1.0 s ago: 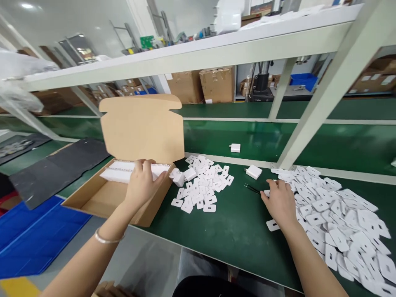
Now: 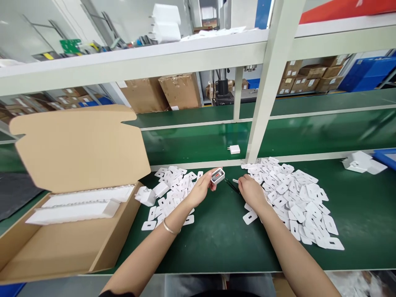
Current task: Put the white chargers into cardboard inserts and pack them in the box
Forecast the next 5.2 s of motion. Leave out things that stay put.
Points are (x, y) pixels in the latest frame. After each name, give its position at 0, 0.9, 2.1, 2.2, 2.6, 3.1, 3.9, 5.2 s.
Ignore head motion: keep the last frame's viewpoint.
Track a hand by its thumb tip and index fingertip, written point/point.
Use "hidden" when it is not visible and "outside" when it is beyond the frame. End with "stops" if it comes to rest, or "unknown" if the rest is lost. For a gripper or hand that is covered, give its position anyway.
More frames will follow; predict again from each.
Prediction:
white charger: (217, 176) (212, 190) (214, 190) (215, 188) (215, 189) (215, 191) (214, 191) (158, 186)
white slotted insert: (236, 181) (224, 183) (218, 197) (218, 196) (217, 198) (216, 199) (216, 198) (156, 188)
left hand: (212, 170)/(221, 169) (209, 186)/(215, 184) (214, 195)/(209, 185) (214, 195)/(207, 185) (214, 194)/(214, 193) (211, 193)/(212, 197) (213, 198)/(211, 196) (170, 190)/(159, 178)
right hand: (241, 181)/(239, 186) (227, 179)/(228, 176) (217, 189)/(216, 185) (218, 188)/(217, 184) (219, 189)/(218, 185) (216, 190)/(217, 192) (217, 191)/(215, 191) (227, 186)/(229, 173)

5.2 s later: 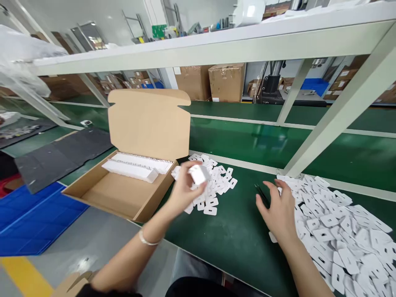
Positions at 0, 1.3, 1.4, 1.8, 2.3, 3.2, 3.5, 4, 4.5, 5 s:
white charger: (199, 174) (150, 175) (152, 174) (153, 177) (155, 176) (156, 171) (157, 167) (153, 172) (150, 176) (148, 176)
left hand: (207, 181)/(200, 167) (154, 180)/(150, 164) (155, 179)/(150, 163) (157, 179)/(145, 174) (156, 176)/(144, 177) (159, 172)/(147, 172) (161, 168)/(149, 169) (159, 177)/(151, 178) (153, 179)/(147, 184) (154, 180)/(143, 185)
right hand: (260, 195)/(266, 183) (272, 194)/(273, 188) (271, 193)/(271, 188) (270, 193)/(270, 188) (268, 193)/(270, 188) (267, 192)/(270, 188) (265, 190)/(271, 184) (179, 201)/(180, 186) (144, 211)/(135, 202) (147, 210)/(135, 201)

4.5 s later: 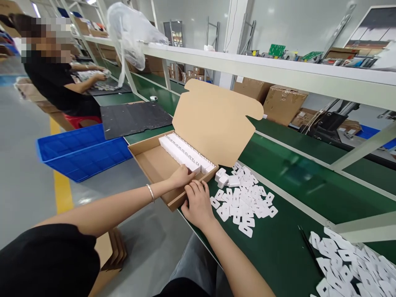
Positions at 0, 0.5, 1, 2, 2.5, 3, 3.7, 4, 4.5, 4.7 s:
white charger: (153, 98) (153, 98) (153, 98) (153, 98) (153, 98) (153, 98) (153, 98) (153, 98) (277, 180) (289, 184)
white slotted insert: hidden hidden hidden hidden hidden hidden hidden (315, 242) (309, 239) (308, 233)
left hand: (195, 173)/(190, 174) (197, 174)/(188, 175) (198, 176)/(186, 174) (195, 177)/(187, 174) (195, 174)/(185, 167) unknown
right hand: (186, 200)/(183, 189) (188, 200)/(182, 188) (187, 201)/(183, 188) (188, 200)/(183, 188) (189, 200)/(183, 188) (189, 201)/(183, 188) (251, 216)/(246, 210) (315, 236)/(317, 237) (310, 239)/(312, 238) (309, 235)/(310, 233)

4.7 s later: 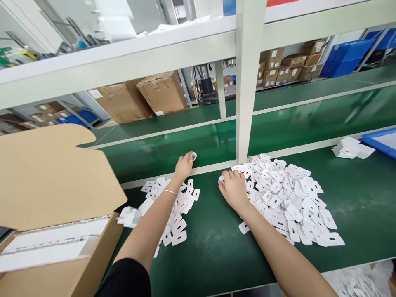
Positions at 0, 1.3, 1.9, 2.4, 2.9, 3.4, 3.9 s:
white charger: (193, 156) (192, 199) stops
white slotted insert: (222, 179) (195, 199) (196, 200) (197, 201) (196, 198) (195, 200) (192, 205)
left hand: (191, 157)/(192, 153) (187, 193)/(197, 192) (189, 197)/(198, 193) (189, 198)/(197, 193) (187, 196)/(195, 192) (186, 198)/(196, 193) (186, 201)/(194, 196)
right hand: (222, 180)/(223, 178) (196, 201)/(186, 194) (197, 195)/(198, 187) (202, 189)/(196, 193) (203, 189)/(199, 189) (196, 196)/(195, 194) (193, 201)/(194, 194)

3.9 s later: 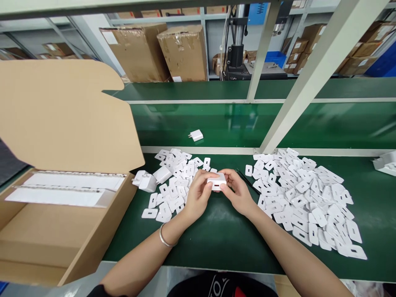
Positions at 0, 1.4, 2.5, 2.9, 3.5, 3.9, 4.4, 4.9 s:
white charger: (216, 181) (218, 182) (217, 181) (218, 181) (217, 176) (225, 168) (223, 168) (226, 169)
white charger: hidden hidden (140, 133) (140, 133) (140, 133) (182, 135) (197, 136) (223, 159)
white slotted insert: (217, 186) (219, 187) (217, 186) (218, 186) (218, 179) hidden hidden hidden
left hand: (212, 181)/(218, 177) (216, 185)/(224, 178) (216, 181)/(224, 177) (213, 180)/(224, 176) (207, 170)/(215, 163) (185, 142)/(179, 136) (197, 137)/(194, 132) (215, 159)/(219, 156)
right hand: (220, 183)/(218, 175) (222, 181)/(220, 177) (216, 184)/(218, 177) (220, 180)/(220, 176) (218, 176)/(218, 174) (231, 164)/(224, 171) (227, 166)/(223, 173) (225, 174)/(230, 165)

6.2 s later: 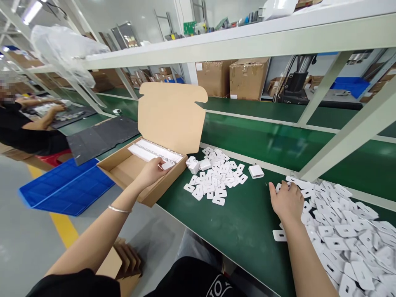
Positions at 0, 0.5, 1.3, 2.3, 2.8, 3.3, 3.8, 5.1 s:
white charger: (256, 172) (256, 172) (257, 172) (244, 180) (247, 183) stops
white slotted insert: hidden hidden (279, 181) (249, 183) (248, 185) (248, 187) (248, 187) (246, 192)
left hand: (172, 169)/(163, 167) (171, 164)/(160, 157) (255, 176)/(261, 170) (246, 176)/(249, 178) (245, 182)/(251, 178) (246, 183)/(254, 183) (247, 182)/(255, 183) (244, 184)/(243, 183)
right hand: (272, 183)/(283, 182) (281, 188)/(277, 185) (280, 184)/(279, 177) (250, 185)/(247, 181) (256, 181)/(249, 178) (255, 183)/(250, 178) (256, 182)/(251, 181) (253, 186)/(249, 179)

